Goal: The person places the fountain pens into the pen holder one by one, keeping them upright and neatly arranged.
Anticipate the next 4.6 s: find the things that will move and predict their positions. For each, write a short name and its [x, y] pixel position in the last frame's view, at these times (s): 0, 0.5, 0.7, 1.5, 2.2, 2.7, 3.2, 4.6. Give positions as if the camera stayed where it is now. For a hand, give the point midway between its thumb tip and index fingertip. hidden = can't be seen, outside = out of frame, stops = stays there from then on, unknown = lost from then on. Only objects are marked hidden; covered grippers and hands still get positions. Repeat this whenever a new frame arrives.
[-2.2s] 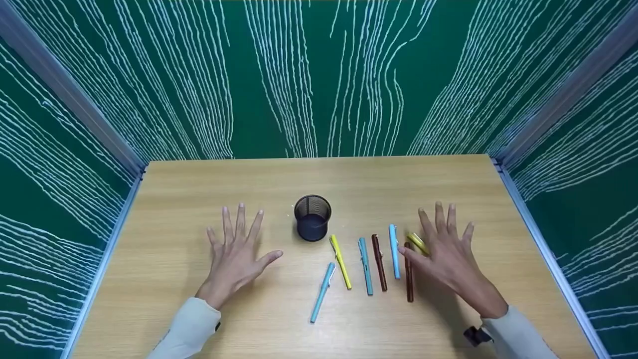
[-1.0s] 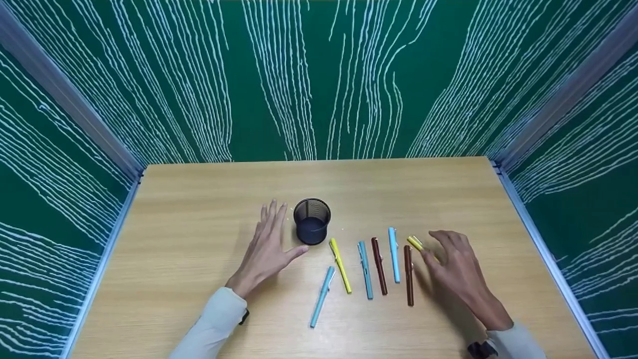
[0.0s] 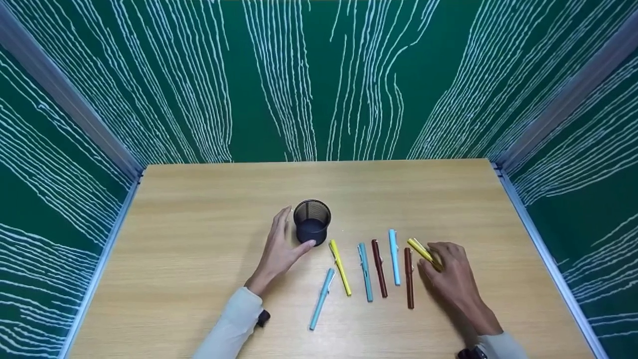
yellow fountain pen: [428, 256] [425, 254] [425, 254] [429, 247] [417, 237] [404, 228] [396, 223] [366, 209]
right hand: [438, 252] [436, 250] [434, 250] [437, 242] [425, 228] [412, 218] [407, 214] [382, 201]

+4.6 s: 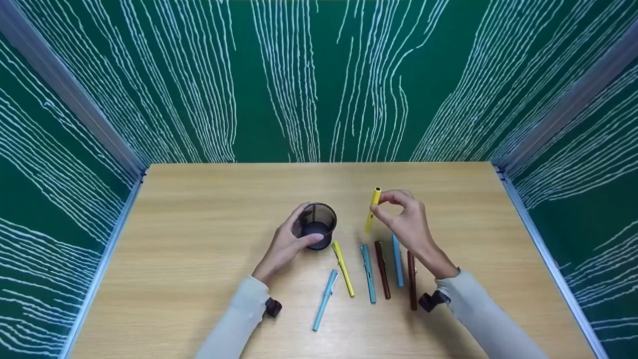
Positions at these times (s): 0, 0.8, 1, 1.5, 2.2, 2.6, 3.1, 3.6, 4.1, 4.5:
yellow fountain pen: [373, 209] [355, 203] [349, 203] [342, 199] [337, 216] [335, 219] [327, 222] [328, 224] [323, 220] [323, 220]
right hand: [386, 203] [368, 197] [364, 197] [356, 193] [352, 211] [350, 216] [341, 221] [342, 218] [365, 215] [389, 216]

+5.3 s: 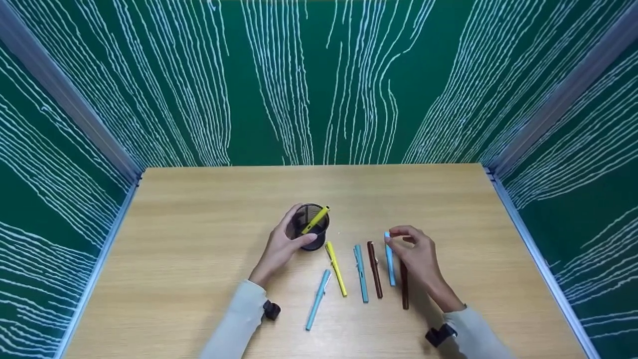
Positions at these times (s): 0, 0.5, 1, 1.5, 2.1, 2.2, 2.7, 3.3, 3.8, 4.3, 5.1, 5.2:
dark brown fountain pen: [405, 281] [405, 281] [405, 281] [404, 279] [410, 270] [410, 271] [411, 270] [414, 261] [416, 253] [415, 248] [404, 233] [403, 232]
right hand: [400, 233] [411, 249] [417, 260] [416, 262] [417, 264] [417, 265] [419, 264] [423, 256] [425, 248] [425, 238] [418, 227] [417, 226]

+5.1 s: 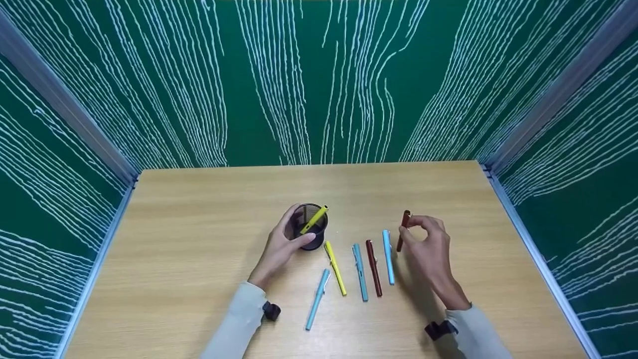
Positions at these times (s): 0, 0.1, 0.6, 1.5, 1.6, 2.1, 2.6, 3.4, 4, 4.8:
dark brown fountain pen: [403, 231] [401, 230] [393, 222] [360, 211] [356, 210] [343, 203] [336, 208] [330, 219] [324, 222] [318, 224]
right hand: [416, 225] [415, 224] [406, 215] [375, 204] [370, 203] [358, 196] [350, 202] [342, 216] [337, 218] [348, 214]

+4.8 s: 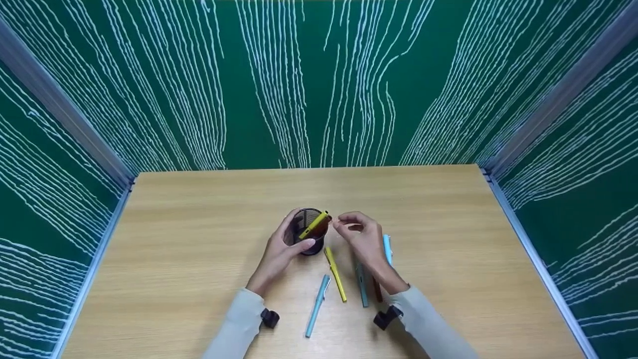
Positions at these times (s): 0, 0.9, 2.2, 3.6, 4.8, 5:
light blue fountain pen: [389, 256] [389, 256] [392, 264] [394, 257] [385, 242] [383, 239]
right hand: [349, 219] [392, 231] [398, 251] [403, 244] [403, 234] [400, 232]

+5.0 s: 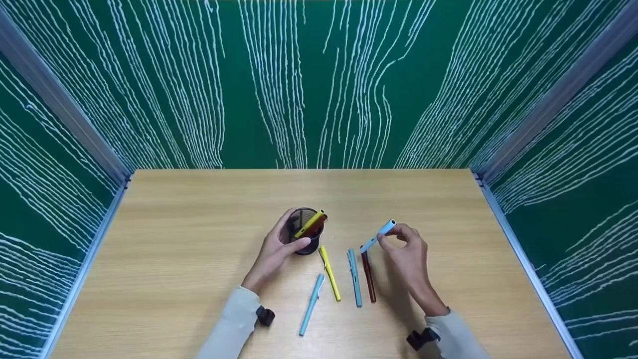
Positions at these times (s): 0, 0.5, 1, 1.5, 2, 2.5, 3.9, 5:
light blue fountain pen: [378, 236] [366, 230] [355, 222] [344, 219] [331, 220] [325, 225] [315, 230] [315, 230]
right hand: [394, 233] [384, 226] [373, 218] [362, 212] [348, 215] [342, 222] [359, 236] [378, 259]

